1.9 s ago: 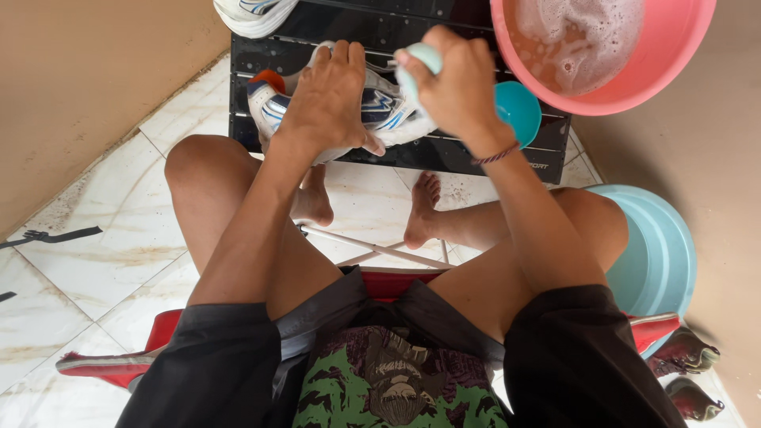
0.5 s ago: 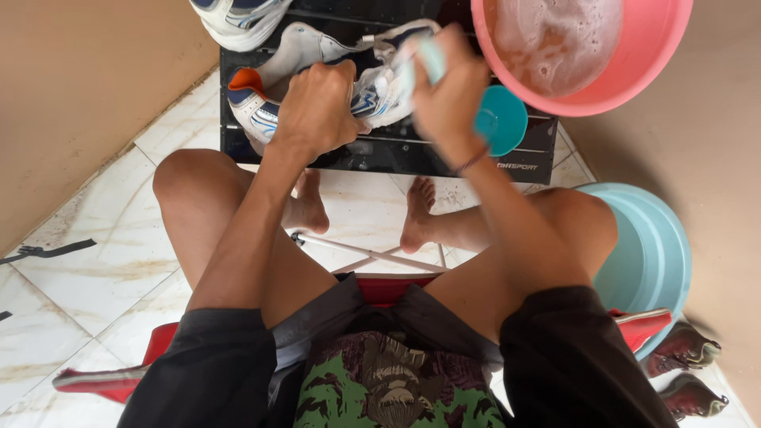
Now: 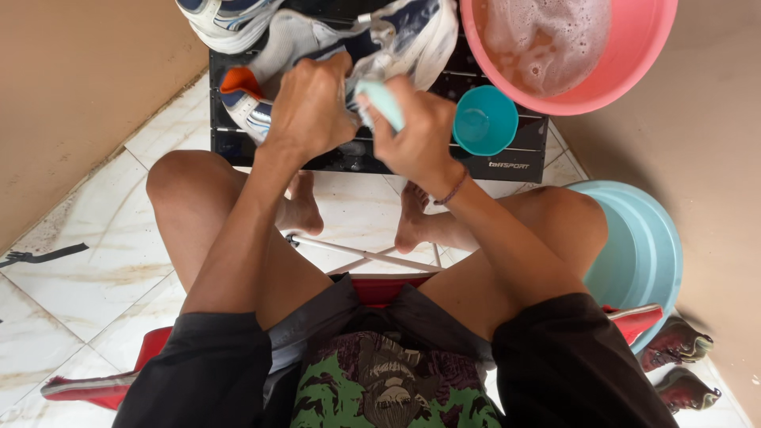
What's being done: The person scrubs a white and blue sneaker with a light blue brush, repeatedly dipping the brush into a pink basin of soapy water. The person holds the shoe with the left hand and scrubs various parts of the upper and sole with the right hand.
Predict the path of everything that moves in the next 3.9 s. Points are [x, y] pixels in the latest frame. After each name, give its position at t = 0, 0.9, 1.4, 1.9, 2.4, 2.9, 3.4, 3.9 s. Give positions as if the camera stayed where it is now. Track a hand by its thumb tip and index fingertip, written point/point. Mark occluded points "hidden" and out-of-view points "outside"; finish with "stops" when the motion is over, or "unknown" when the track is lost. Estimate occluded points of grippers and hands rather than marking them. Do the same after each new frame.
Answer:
light blue scrub brush: [378, 105] [410, 70] [427, 45] [448, 21] [397, 81] [393, 102] [399, 100] [385, 101]
left hand: [345, 118]/[338, 95] [370, 107]/[350, 83] [355, 100]/[361, 88] [365, 108]/[365, 96] [344, 111]/[356, 97] [339, 108]/[349, 92] [366, 111]/[337, 91] [355, 107]/[333, 88]
right hand: [378, 86]/[386, 74] [430, 26]/[438, 46] [465, 7]/[466, 21] outside/[475, 23] [422, 42]/[427, 55] [404, 64]/[412, 74] [417, 62]/[422, 80] [400, 65]/[407, 68]

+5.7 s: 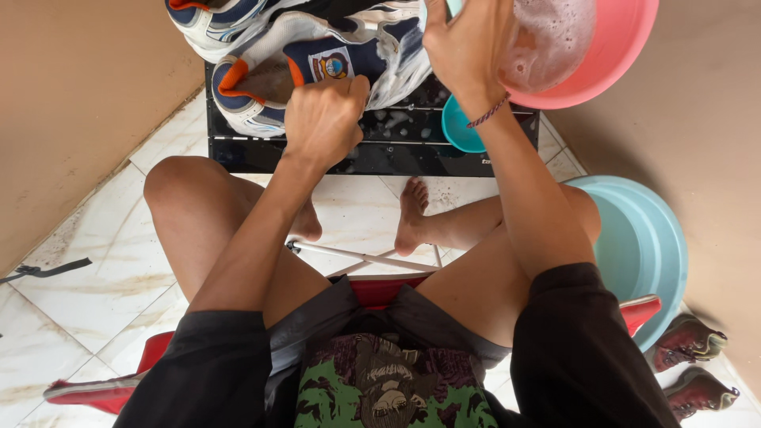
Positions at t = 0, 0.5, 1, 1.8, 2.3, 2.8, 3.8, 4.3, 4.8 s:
white and blue sneaker: [325, 69] [331, 66] [347, 75] [353, 85] [365, 84] [363, 87] stops
light blue scrub brush: [442, 10] [476, 27] [501, 39] [492, 26] [445, 56] [385, 95] [378, 114] [401, 66] [405, 62]
left hand: [331, 112]/[349, 103] [318, 111]/[341, 105] [329, 94]/[339, 102] [371, 49]/[355, 72] [342, 39]/[354, 37] unknown

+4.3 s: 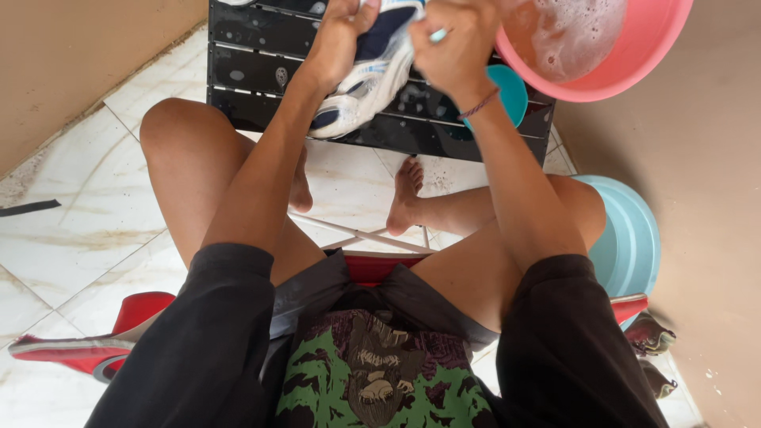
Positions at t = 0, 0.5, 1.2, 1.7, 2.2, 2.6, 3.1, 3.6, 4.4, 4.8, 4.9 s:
white and blue sneaker: [378, 57] [379, 56] [388, 46] [394, 51] [387, 57] [384, 56] [381, 68] [385, 71] [381, 49] [387, 47] [378, 47]
light blue scrub brush: [433, 33] [437, 30] [342, 114] [363, 92] [381, 61] [388, 42] [389, 15] [386, 28] outside outside [430, 20]
left hand: outside outside outside [380, 5]/[395, 15] outside/[375, 13] outside/[397, 7] [391, 41]/[390, 11] [388, 39]/[404, 1] [390, 20]/outside [394, 13]/outside [387, 15]/outside
right hand: [422, 29]/[435, 47] [427, 36]/[442, 49] [341, 106]/[357, 130] [365, 88]/[378, 113] [380, 56]/[401, 75] [400, 30]/[411, 53] [396, 5]/[413, 34] [390, 18]/[391, 31] outside/[447, 11] [410, 36]/[421, 48] [409, 37]/[423, 49]

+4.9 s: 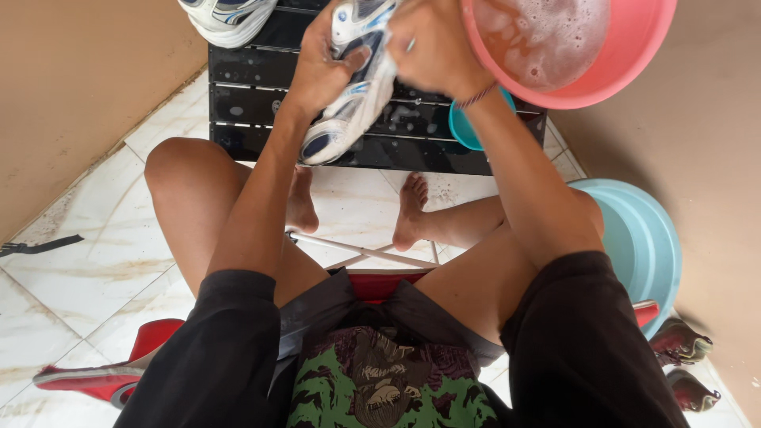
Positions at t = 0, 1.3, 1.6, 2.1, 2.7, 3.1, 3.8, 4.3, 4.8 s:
light blue scrub brush: [407, 45] [394, 61] [381, 83] [372, 122] [382, 107] [353, 136] [355, 139] [387, 101] [391, 88]
left hand: [368, 43]/[363, 0] [362, 47]/[356, 19] [370, 52]/[367, 24] [367, 49]/[356, 24] [369, 47]/[360, 29] [366, 46]/[354, 33] [369, 48]/[359, 18] [375, 48]/[365, 18] [377, 48]/[367, 14]
right hand: [389, 63]/[402, 73] [388, 55]/[399, 74] [369, 78]/[389, 98] [371, 110]/[378, 122] [374, 104]/[381, 121] [354, 129]/[365, 149] [352, 131]/[361, 152] [379, 97]/[392, 115] [384, 81]/[401, 98]

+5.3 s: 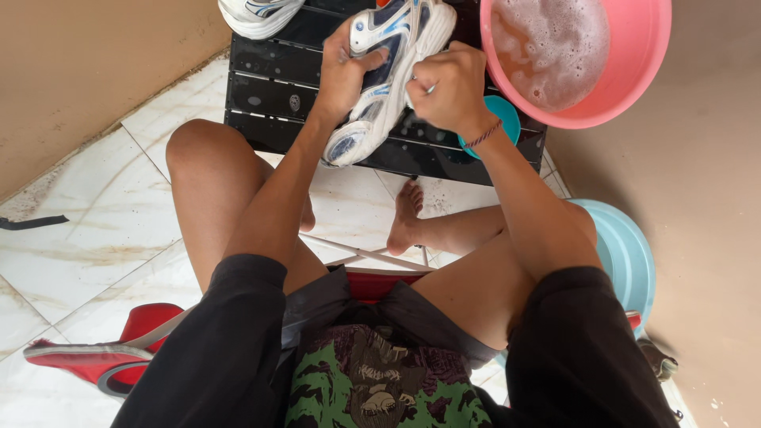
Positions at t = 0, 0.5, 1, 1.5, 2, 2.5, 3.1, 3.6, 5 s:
white and blue sneaker: [386, 81] [389, 75] [395, 85] [396, 92] [396, 85] [367, 67] [365, 76] [352, 70] [345, 85]
light blue scrub brush: [426, 88] [402, 118] [385, 125] [412, 98] [390, 121] [526, 37] [531, 65] [538, 60] [446, 64]
left hand: [388, 48]/[382, 14] [393, 51]/[390, 18] [396, 51]/[406, 55] [400, 58]/[408, 52] [396, 52]/[406, 53] [341, 25]/[337, 34] [371, 29]/[336, 16] [360, 17]/[330, 28] [377, 30]/[348, 50]
right hand: [421, 82]/[439, 97] [398, 110]/[411, 130] [381, 108]/[393, 132] [403, 94]/[418, 111] [391, 109]/[406, 130] [514, 10]/[533, 37] [526, 42]/[530, 55] [542, 35]/[554, 28] [440, 37]/[455, 58]

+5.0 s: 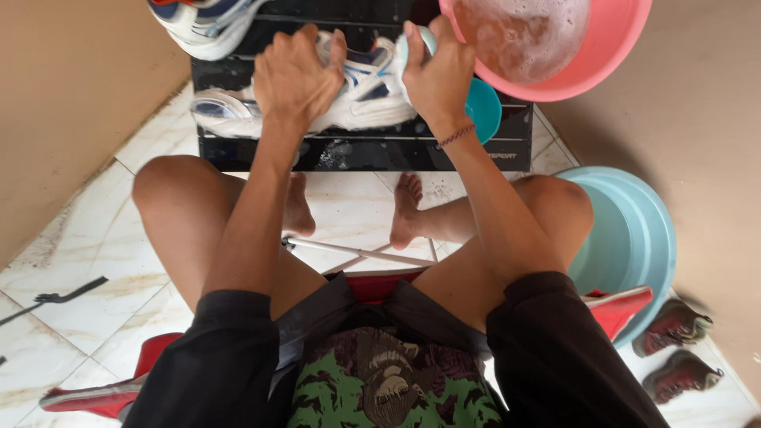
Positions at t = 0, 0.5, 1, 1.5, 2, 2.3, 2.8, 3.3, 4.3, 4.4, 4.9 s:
white and blue sneaker: [315, 95] [308, 99] [307, 105] [308, 109] [307, 114] [309, 108] [312, 111] [308, 103] stops
light blue scrub brush: [415, 57] [412, 43] [372, 64] [362, 68] [332, 63] [375, 44] [390, 42] [409, 51] [448, 40] [445, 50] [423, 71]
left hand: [337, 33]/[313, 57] [331, 36]/[311, 60] [315, 34]/[316, 65] [314, 37]/[310, 65] [300, 48]/[305, 64] [302, 40]/[303, 64] [302, 42]/[302, 65] [301, 37]/[303, 61] [384, 40]/[359, 62] [361, 25]/[342, 60] [372, 52]/[352, 74]
right hand: [404, 30]/[425, 49] [403, 17]/[424, 38] [366, 53]/[379, 59] [357, 41]/[379, 56] [330, 29]/[354, 51] [362, 12]/[384, 43] [378, 15]/[400, 38] [402, 28]/[418, 49] [441, 5]/[460, 42] [438, 13]/[464, 54] [422, 63]/[441, 87]

